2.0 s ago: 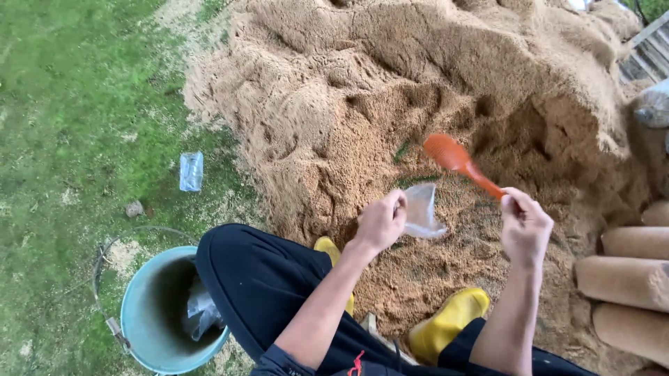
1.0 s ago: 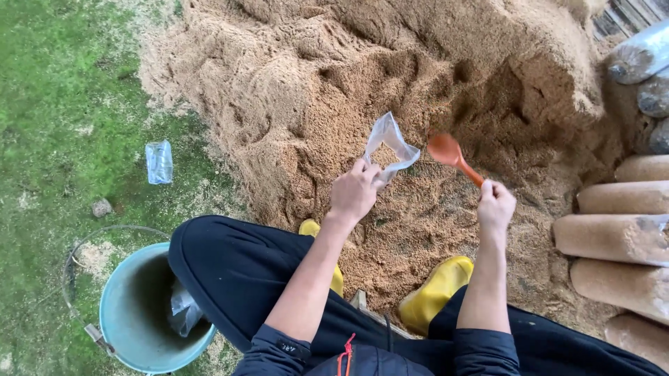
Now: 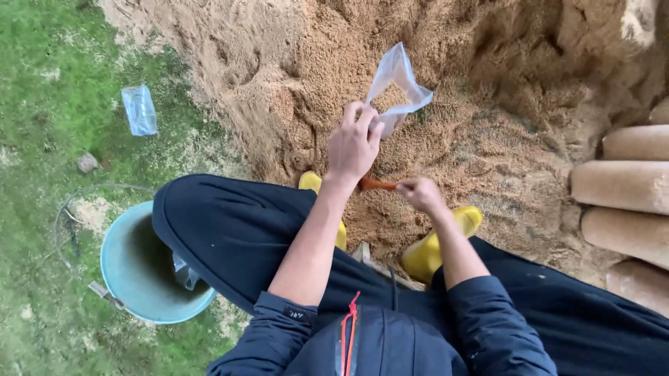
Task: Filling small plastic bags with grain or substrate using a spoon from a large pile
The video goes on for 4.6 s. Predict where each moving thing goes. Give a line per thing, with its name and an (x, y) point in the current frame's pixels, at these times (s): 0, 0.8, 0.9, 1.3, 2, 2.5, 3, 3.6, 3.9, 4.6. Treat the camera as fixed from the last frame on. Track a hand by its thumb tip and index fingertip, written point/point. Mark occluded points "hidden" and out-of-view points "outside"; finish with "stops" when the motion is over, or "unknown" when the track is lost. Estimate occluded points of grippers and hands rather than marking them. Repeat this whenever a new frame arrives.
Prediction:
orange plastic spoon: (376, 185) (419, 171) (432, 162) (441, 108) (465, 86) (426, 136) (372, 148) (435, 114) (396, 149) (422, 149)
clear plastic bag with substrate: (395, 93) (382, 110) (382, 109) (385, 114) (402, 117) (369, 176) (384, 174) (370, 160) stops
left hand: (382, 121)/(376, 123) (360, 138)/(364, 118) (359, 138)/(364, 114) (372, 140)/(371, 107) (381, 140)/(393, 128) (339, 185)/(344, 173) (367, 167)/(360, 172) (358, 134)/(348, 159) (356, 131)/(348, 158) (362, 135)/(352, 160)
right hand: (395, 193)/(395, 189) (469, 165)/(457, 165) (494, 158)/(476, 161) (487, 131)/(483, 130) (499, 117)/(490, 114) (442, 155)/(437, 153) (392, 175)/(390, 169) (478, 130)/(473, 124) (447, 153)/(441, 146) (438, 174)/(435, 171)

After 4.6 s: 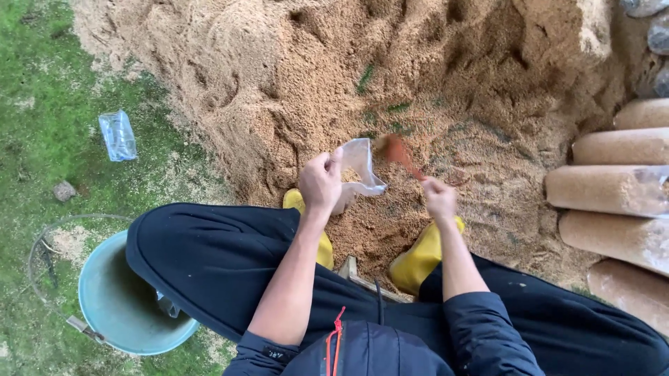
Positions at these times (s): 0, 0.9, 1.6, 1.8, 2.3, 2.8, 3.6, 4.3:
orange plastic spoon: (405, 160) (379, 190) (362, 146) (377, 138) (380, 122) (393, 119) (379, 129) (401, 124)
clear plastic bag with substrate: (356, 172) (363, 168) (373, 195) (359, 192) (338, 170) (341, 164) (345, 173) (344, 170)
left hand: (342, 151)/(334, 176) (352, 153)/(343, 180) (363, 183)/(342, 208) (351, 172)/(342, 205) (321, 161)/(321, 187) (323, 152)/(335, 175) (329, 169)/(323, 175) (321, 154)/(318, 163)
right hand: (421, 184)/(418, 181) (383, 197)/(381, 194) (379, 161)/(376, 158) (406, 146)/(401, 147) (426, 119)/(417, 120) (437, 133)/(429, 140) (405, 149)/(399, 149) (430, 157)/(423, 151)

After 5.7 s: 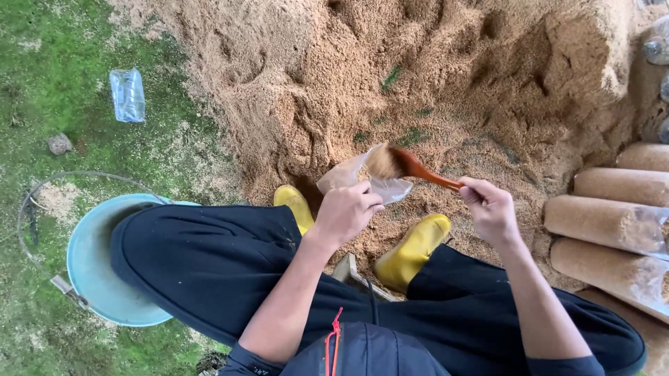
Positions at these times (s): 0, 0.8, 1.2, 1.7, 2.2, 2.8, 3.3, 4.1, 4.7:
orange plastic spoon: (416, 169) (357, 165) (374, 165) (380, 159) (369, 157) (402, 159) (414, 114) (374, 144) (387, 164)
clear plastic bag with substrate: (366, 178) (344, 200) (356, 189) (365, 198) (358, 196) (356, 191) (357, 190) (354, 183) (361, 189)
left hand: (382, 205)/(377, 207) (333, 211)/(322, 224) (331, 188)/(326, 179) (346, 185)/(341, 190) (333, 174)/(328, 188) (330, 164)/(327, 178) (343, 172)/(324, 187) (370, 209)/(377, 214) (332, 183)/(340, 167)
right hand: (460, 190)/(456, 182) (369, 183)/(368, 179) (393, 180)/(390, 179) (401, 178)/(396, 176) (394, 172)/(388, 171) (451, 162)/(439, 158) (452, 137)/(442, 136) (407, 157)/(402, 157) (441, 162)/(432, 156)

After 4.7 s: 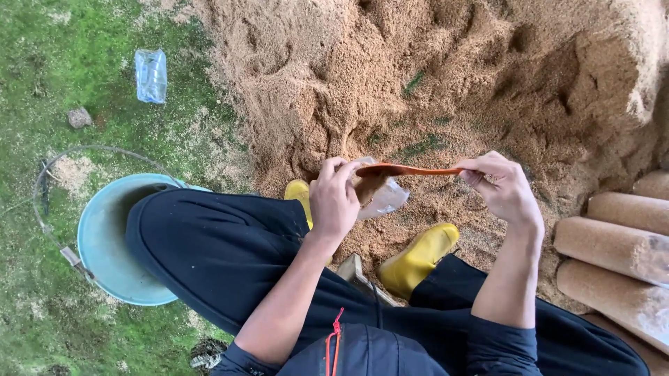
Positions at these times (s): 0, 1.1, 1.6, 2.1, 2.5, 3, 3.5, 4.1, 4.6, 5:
orange plastic spoon: (406, 170) (425, 131) (410, 187) (406, 145) (373, 153) (427, 153) (430, 141) (376, 135) (413, 132) (402, 176)
left hand: (348, 184)/(358, 169) (324, 162)/(321, 161) (329, 162)/(321, 166) (322, 163)/(313, 168) (318, 168)/(310, 172) (328, 166)/(310, 182) (336, 168)/(317, 186) (329, 174)/(308, 186) (332, 176)/(313, 188) (336, 180)/(319, 191)
right hand: (461, 173)/(453, 166) (459, 150)/(452, 145) (459, 206)/(451, 198) (434, 165)/(428, 166) (394, 168)/(390, 168) (468, 175)/(458, 170) (460, 170)/(453, 165) (392, 154)/(389, 152) (447, 157)/(438, 151) (448, 189)/(444, 184)

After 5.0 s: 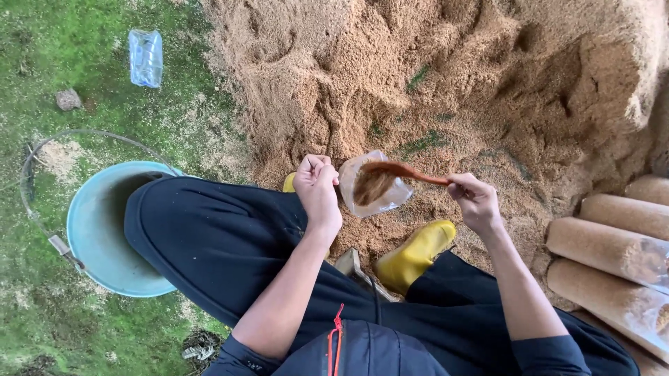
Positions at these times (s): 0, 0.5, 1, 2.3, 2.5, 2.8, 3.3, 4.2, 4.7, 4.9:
orange plastic spoon: (402, 171) (384, 149) (391, 132) (366, 128) (380, 127) (421, 142) (429, 153) (393, 129) (418, 169) (424, 138)
left hand: (340, 173)/(322, 184) (337, 172)/(318, 182) (338, 180)/(322, 186) (338, 190)/(325, 194) (336, 183)/(319, 193) (338, 155)/(327, 182) (334, 147)/(336, 167) (323, 148)/(327, 166) stops
right hand: (448, 185)/(444, 180) (403, 167)/(401, 165) (419, 153)/(413, 149) (382, 149)/(378, 146) (406, 151)/(401, 146) (456, 171)/(446, 163) (459, 182)/(452, 176) (420, 150)/(416, 146) (456, 193)/(452, 185) (455, 166)/(446, 163)

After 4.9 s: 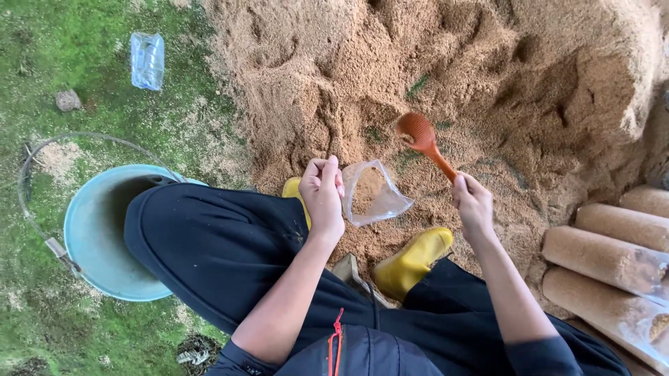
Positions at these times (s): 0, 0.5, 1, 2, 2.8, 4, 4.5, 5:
orange plastic spoon: (429, 147) (366, 137) (427, 144) (396, 157) (412, 147) (376, 149) (423, 161) (422, 144)
left hand: (332, 158)/(335, 174) (327, 156)/(331, 173) (375, 184)/(353, 188) (365, 166)/(350, 191) (333, 166)/(325, 169) (321, 168)/(317, 172) (325, 167)/(324, 172) (325, 170)/(323, 172)
right hand: (459, 176)/(451, 172) (383, 159)/(378, 155) (460, 169)/(452, 163) (421, 175)/(416, 175) (447, 172)/(436, 165) (401, 165)/(395, 163) (465, 180)/(453, 173) (450, 164)/(440, 163)

